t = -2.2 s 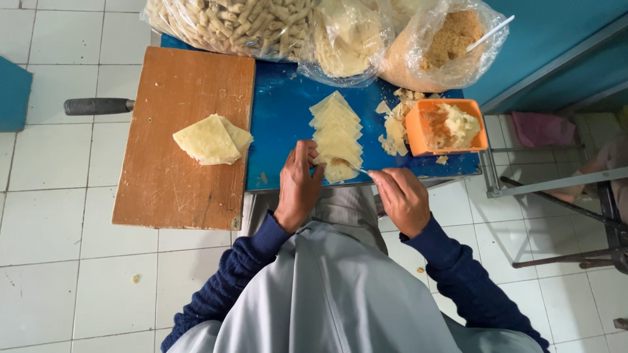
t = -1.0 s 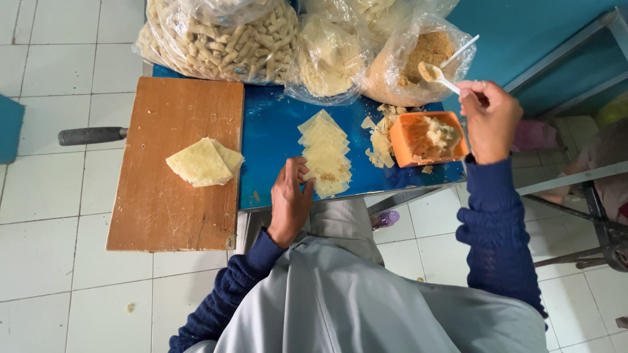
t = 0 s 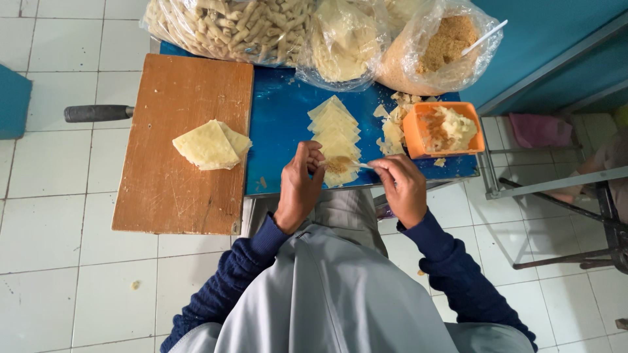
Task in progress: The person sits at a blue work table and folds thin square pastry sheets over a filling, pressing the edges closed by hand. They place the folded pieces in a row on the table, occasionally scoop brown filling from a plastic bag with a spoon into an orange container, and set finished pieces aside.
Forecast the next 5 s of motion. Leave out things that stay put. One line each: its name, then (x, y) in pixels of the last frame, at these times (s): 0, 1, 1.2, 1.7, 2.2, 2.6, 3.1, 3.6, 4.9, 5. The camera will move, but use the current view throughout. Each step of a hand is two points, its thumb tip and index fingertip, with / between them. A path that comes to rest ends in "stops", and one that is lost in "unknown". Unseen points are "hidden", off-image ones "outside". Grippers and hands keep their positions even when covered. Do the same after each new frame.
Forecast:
white plastic spoon: (361, 165) (451, 65) stops
thin pastry sheet: (338, 171) (338, 171) (338, 170) (336, 172) (337, 166) (336, 166) (338, 163) (337, 162) (343, 133) (353, 124)
left hand: (324, 165)/(319, 148) (335, 190)/(329, 162) (335, 190)/(329, 163) (336, 188)/(330, 161) (331, 172)/(330, 166) (330, 166)/(332, 162) (331, 161)/(332, 158) (331, 158)/(332, 157) (340, 183)/(341, 157) (339, 183)/(341, 156)
right hand: (378, 166)/(375, 162) (363, 173)/(365, 165) (362, 170)/(365, 167) (356, 176)/(349, 164) (348, 165)/(353, 161) (343, 170)/(343, 162) (342, 163)/(344, 157) (341, 163)/(343, 154) (348, 137)/(347, 116) (357, 129)/(355, 107)

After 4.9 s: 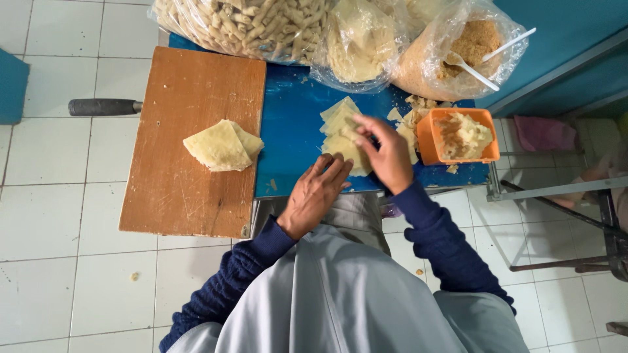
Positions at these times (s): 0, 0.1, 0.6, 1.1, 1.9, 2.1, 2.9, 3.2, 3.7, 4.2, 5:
thin pastry sheet: (353, 134) (363, 126) (362, 141) (345, 168) (352, 172) (356, 171) (351, 175) (352, 174) outside (217, 89) (201, 57)
left hand: (347, 185)/(350, 159) (347, 185)/(350, 158) (348, 174)/(342, 146) (344, 175)/(343, 161) (353, 180)/(351, 165) (354, 180)/(353, 165) (351, 182)/(353, 169) (349, 182)/(350, 168) (333, 170)/(317, 145) (329, 165)/(324, 151) (329, 177)/(327, 171)
right hand: (357, 139)/(357, 117) (366, 130)/(366, 108) (373, 137)/(362, 134) (358, 175)/(350, 156) (431, 169)/(437, 160) (416, 175)/(417, 163) (382, 184)/(367, 171) (383, 184)/(373, 173) (350, 27)/(354, 7) (440, 33)/(433, 25) (162, 47)/(114, 30)

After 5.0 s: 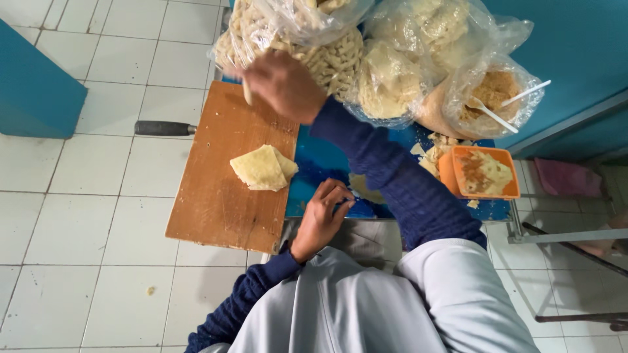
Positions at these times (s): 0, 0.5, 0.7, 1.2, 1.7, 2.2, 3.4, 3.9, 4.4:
white plastic spoon: (492, 115) (487, 112) (486, 112) (489, 115) (482, 121) (445, 158) (492, 127) (480, 118) (480, 118)
left hand: (351, 204)/(349, 198) (348, 200)/(346, 191) (350, 197)/(347, 185) (350, 194)/(344, 185) (349, 192)/(344, 189) (353, 189)/(348, 187) (360, 199)/(362, 180) (361, 200)/(364, 185) (365, 206)/(367, 185)

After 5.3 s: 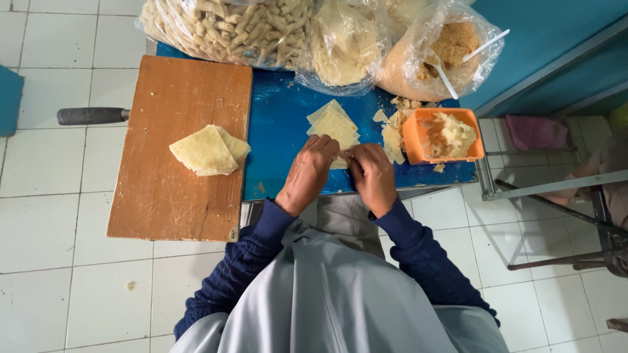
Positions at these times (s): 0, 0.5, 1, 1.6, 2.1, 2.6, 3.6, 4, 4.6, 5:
white plastic spoon: (444, 76) (444, 76) (444, 76) (444, 76) (444, 76) (450, 72) (462, 64) (449, 72) (447, 78) (457, 83)
thin pastry sheet: (341, 159) (341, 160) (339, 159) (340, 145) (340, 128) hidden hidden hidden hidden hidden
left hand: (331, 157)/(336, 155) (336, 159)/(335, 157) (333, 153)/(331, 152) (339, 182)/(340, 161) (346, 186)/(345, 161) (345, 182)/(347, 160) (342, 184)/(346, 161) stops
right hand: (349, 158)/(348, 153) (345, 163)/(346, 156) (345, 159)/(347, 152) (356, 152)/(345, 130) (344, 137)/(339, 109) unknown

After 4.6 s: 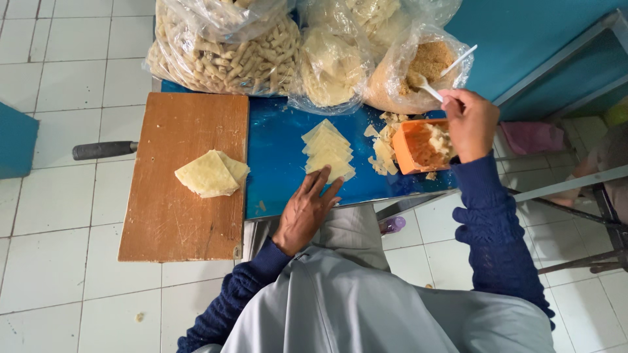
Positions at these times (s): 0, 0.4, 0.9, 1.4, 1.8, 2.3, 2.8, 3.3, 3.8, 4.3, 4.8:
white plastic spoon: (432, 91) (442, 94) (441, 94) (369, 159) (352, 172) (374, 168) (427, 83) stops
left hand: (338, 200)/(342, 178) (337, 199)/(342, 178) (331, 192)/(329, 173) (317, 179)/(308, 172) (317, 172)/(312, 173) (324, 174)/(321, 166) (328, 183)/(328, 166) (330, 186)/(329, 167) (334, 190)/(330, 168) (329, 174)/(328, 170) (324, 169)/(329, 165)
right hand: (447, 96)/(443, 89) (457, 100)/(454, 93) (457, 103)/(454, 95) (391, 168)/(384, 159) (373, 179)/(364, 170) (399, 176)/(392, 168) (408, 126)/(401, 115) (359, 172)/(361, 169) (354, 180)/(344, 167) (345, 165)/(345, 162) (340, 173)/(339, 164)

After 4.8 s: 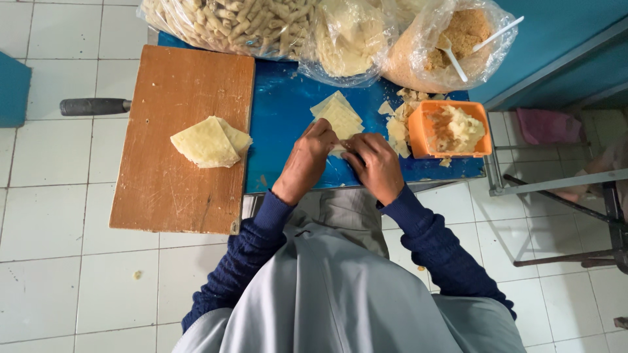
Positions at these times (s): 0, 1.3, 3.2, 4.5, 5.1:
white plastic spoon: (454, 61) (454, 61) hidden (465, 70) (364, 144)
left hand: (330, 146)/(336, 142) (338, 147)/(336, 141) (348, 166)/(351, 141) (338, 165)/(344, 144) (319, 147)/(311, 137)

